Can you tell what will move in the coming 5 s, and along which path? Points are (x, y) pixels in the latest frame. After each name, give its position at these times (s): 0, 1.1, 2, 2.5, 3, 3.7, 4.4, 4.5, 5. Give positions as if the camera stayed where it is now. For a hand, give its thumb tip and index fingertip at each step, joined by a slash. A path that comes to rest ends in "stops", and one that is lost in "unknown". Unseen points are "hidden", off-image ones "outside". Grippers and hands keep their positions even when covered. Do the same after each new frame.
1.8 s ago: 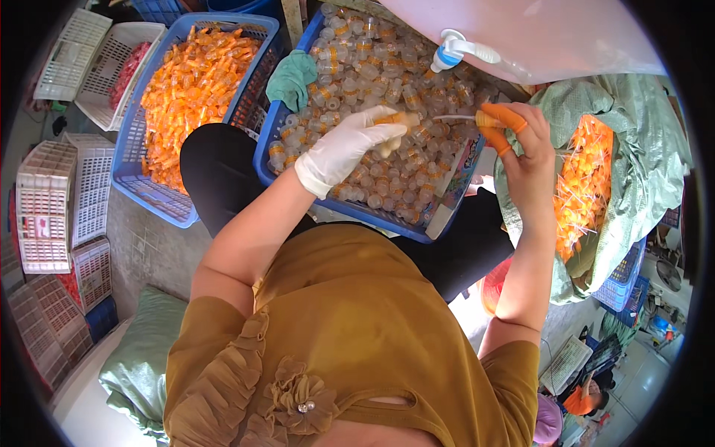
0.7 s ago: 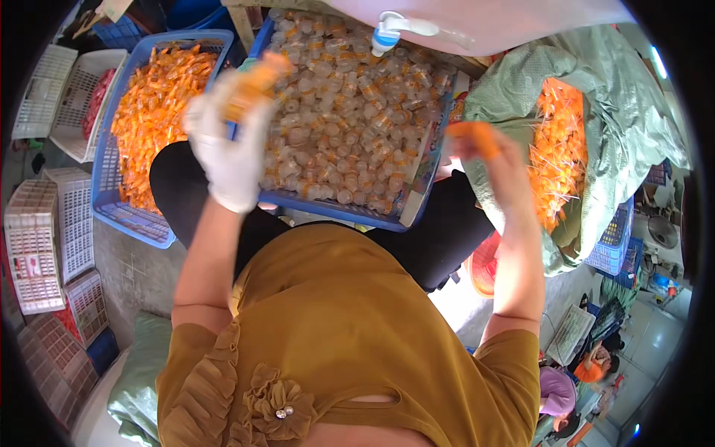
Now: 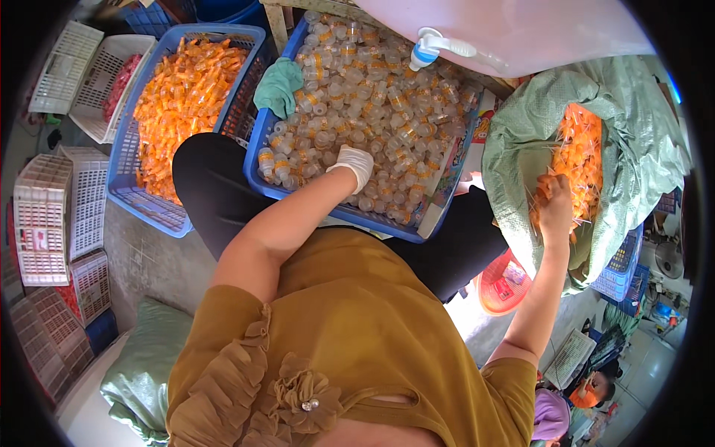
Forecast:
small clear bottle with orange label: hidden (391, 88) (398, 86) (378, 118) (411, 163) (419, 176) hidden hidden hidden
orange spray cap with tube: hidden (476, 51) (445, 36) (468, 107) (446, 158) (456, 183) hidden hidden hidden
white dispenser tap lever: (454, 46) (454, 46) (440, 38) (453, 44) stops
left hand: (361, 177)/(358, 165) (403, 101)/(400, 77) (404, 100)/(397, 74) (385, 120)/(391, 119) (418, 160)/(425, 170) (417, 191)/(430, 169) (306, 96)/(299, 85) (314, 103)/(303, 95) (378, 110)/(374, 91)
right hand: (544, 192)/(545, 180) (468, 69)/(474, 42) (452, 46)/(450, 25) (466, 124)/(463, 101) (446, 171)/(445, 151) (447, 192)/(437, 175) (558, 173)/(562, 169) (550, 166)/(552, 161) (565, 138)/(572, 121)

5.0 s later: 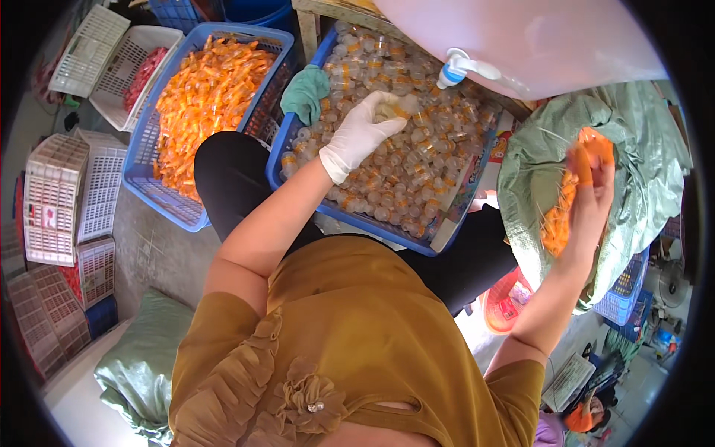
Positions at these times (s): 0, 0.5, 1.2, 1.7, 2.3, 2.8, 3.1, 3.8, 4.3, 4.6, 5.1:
small clear bottle with orange label: (398, 108) (426, 103) (424, 100) (408, 147) (432, 179) (241, 84) hidden hidden hidden hidden hidden
orange spray cap with tube: (584, 155) (464, 53) (485, 55) (483, 142) (468, 185) (263, 56) hidden hidden hidden hidden hidden
orange spray cap with tube: hidden hidden hidden hidden hidden hidden hidden (517, 107) (476, 55) (470, 54) (468, 103)
white dispenser tap lever: (480, 67) (476, 64) (469, 59) (482, 67) (482, 67) (482, 67) (482, 67) (482, 67) (463, 60) (463, 58) (484, 68)
left hand: (405, 124)/(402, 106) (430, 120)/(429, 98) (431, 114)/(426, 92) (409, 139)/(420, 152) (445, 201)/(449, 172) (293, 95)/(250, 67) (358, 179)/(358, 164) (427, 112)/(425, 94) (429, 123)/(425, 91) (430, 121)/(424, 91) (431, 121)/(427, 104)
right hand: (579, 163)/(586, 147) (468, 67)/(472, 45) (483, 72)/(485, 47) (482, 156)/(479, 135) (469, 188)/(463, 182) (527, 183)/(513, 183) (555, 231)/(560, 223) (516, 123)/(522, 93) (475, 67)/(476, 45) (474, 67)/(474, 47) (470, 117)/(474, 89)

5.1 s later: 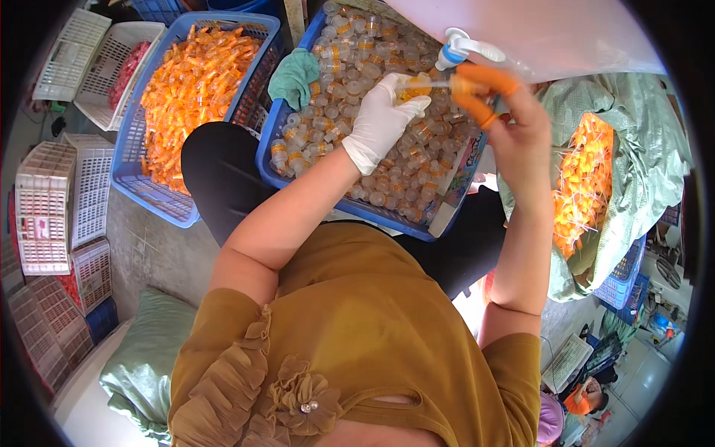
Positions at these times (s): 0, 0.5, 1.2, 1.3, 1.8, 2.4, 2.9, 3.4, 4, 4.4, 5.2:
small clear bottle with orange label: (413, 88) (427, 166) (436, 180) (426, 188) hidden hidden hidden hidden hidden hidden hidden
orange spray cap with tube: (467, 85) (461, 162) (471, 176) (459, 184) hidden hidden hidden hidden hidden hidden hidden
small clear bottle with orange label: hidden hidden hidden hidden hidden (384, 99) (418, 83) (418, 83) (398, 106) (425, 162) (445, 188)
orange spray cap with tube: hidden hidden hidden hidden hidden (585, 171) (481, 27) (474, 40) (481, 109) (461, 162) (475, 194)
white dispenser tap lever: (483, 48) (483, 48) (483, 48) (483, 48) (483, 48) (483, 48) (473, 44) (463, 41) (486, 50) stops
left hand: (426, 103)/(421, 86) (432, 149)/(442, 177) (434, 193)/(449, 157) (422, 190)/(443, 159) (290, 88)/(277, 72) (393, 111)/(385, 83) (428, 100)/(426, 73) (427, 99)/(424, 72) (412, 114)/(410, 106) (432, 145)/(439, 180) (431, 192)/(455, 163)
right hand: (470, 100)/(474, 71) (467, 177)/(466, 153) (461, 174)/(453, 174) (453, 175)/(441, 181) (553, 199)/(553, 184) (570, 171)/(578, 160) (478, 46)/(481, 17) (476, 51)/(472, 29) (484, 121)/(483, 99) (467, 173)/(463, 150) (463, 198)/(455, 197)

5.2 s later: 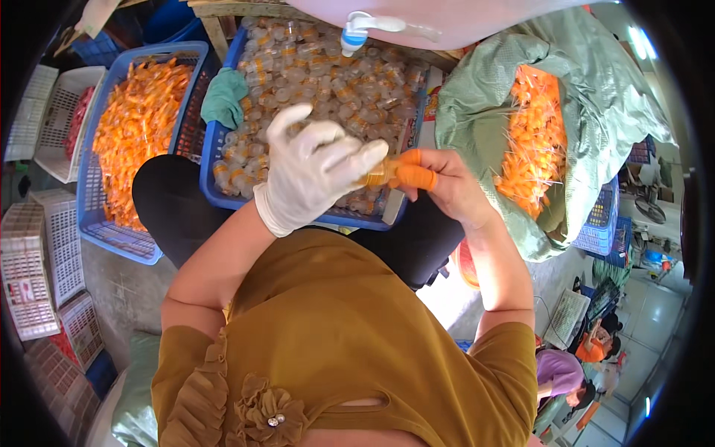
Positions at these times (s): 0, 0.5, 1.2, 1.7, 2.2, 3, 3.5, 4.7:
small clear bottle with orange label: hidden hidden (329, 92) (335, 76) (336, 76) (341, 129) (361, 168) hidden
orange spray cap with tube: hidden hidden (537, 121) (357, 13) (370, 18) (399, 130) (398, 158) hidden
white dispenser tap lever: (383, 23) (383, 23) (383, 23) (371, 21) (359, 20) (376, 23) stops
left hand: (363, 180)/(377, 145) (220, 98)/(198, 82) (328, 106)/(322, 87) (343, 92)/(333, 64) (348, 92)/(336, 63) (336, 119)/(357, 127) (368, 148)/(382, 183) (301, 153)/(306, 142)
right hand: (397, 178)/(390, 179) (529, 124)/(534, 119) (538, 124)/(538, 106) (364, 26)/(360, 1) (375, 30)/(371, 9) (406, 135)/(395, 115) (408, 171)/(396, 149) (509, 130)/(503, 114)

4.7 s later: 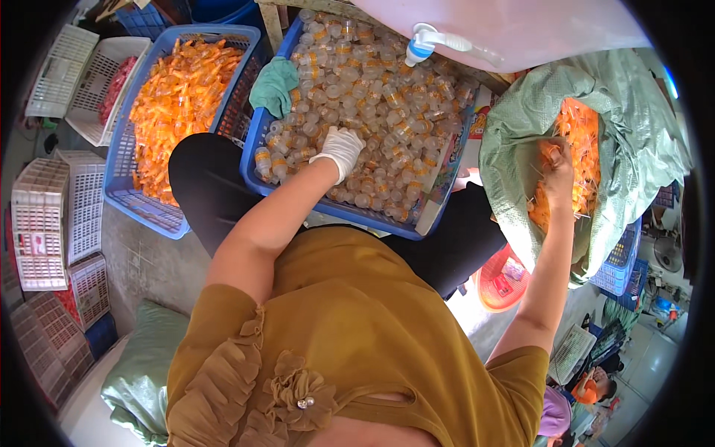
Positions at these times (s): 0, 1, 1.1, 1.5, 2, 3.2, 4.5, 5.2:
small clear bottle with orange label: hidden (396, 81) (394, 81) (395, 81) (381, 113) hidden hidden hidden
orange spray cap with tube: hidden (447, 35) (456, 32) (447, 36) (477, 106) hidden hidden hidden
orange spray cap with tube: hidden hidden hidden hidden hidden hidden (448, 34) (474, 39)
white dispenser tap lever: (449, 40) (434, 34) (435, 39) (435, 39) (456, 43) (456, 43) (435, 37) (445, 39)
left hand: (346, 152)/(352, 142) (405, 96)/(400, 69) (404, 95)/(399, 68) (404, 95)/(398, 67) (390, 119)/(394, 118) (284, 84)/(270, 66) (401, 98)/(394, 68) (402, 96)/(394, 70)
right hand: (549, 162)/(546, 146) (449, 49)/(447, 26) (457, 47)/(454, 24) (459, 51)/(459, 25) (474, 123)/(471, 99) (561, 161)/(559, 147) (451, 45)/(444, 24) (461, 61)/(467, 30)

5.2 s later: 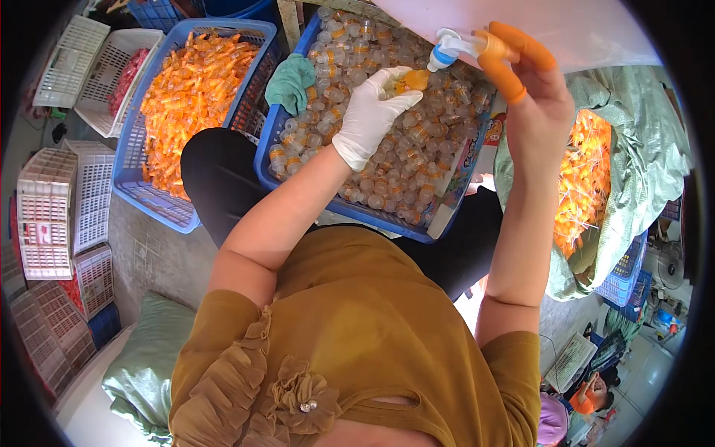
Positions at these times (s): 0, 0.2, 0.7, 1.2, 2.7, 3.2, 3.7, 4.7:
small clear bottle with orange label: (410, 82) (395, 102) (431, 166) (425, 189) hidden hidden hidden hidden
orange spray cap with tube: (493, 46) (464, 105) (464, 160) (452, 188) hidden hidden hidden hidden
small clear bottle with orange label: hidden hidden hidden hidden (410, 83) (410, 82) (410, 81) (446, 181)
orange spray cap with tube: hidden hidden hidden hidden (497, 51) (464, 35) (480, 39) (474, 177)
left hand: (416, 98)/(408, 72) (404, 110)/(401, 97) (434, 151)/(442, 180) (406, 176)/(431, 169) (417, 101)/(414, 72) (418, 98)/(406, 61) (419, 98)/(409, 67) (430, 177)/(451, 158)
right hand: (479, 68)/(486, 36) (471, 116)/(469, 90) (466, 168)/(461, 152) (458, 172)/(438, 192) (489, 70)/(494, 36) (468, 49)/(466, 25) (470, 60)/(478, 30) (474, 165)/(451, 180)

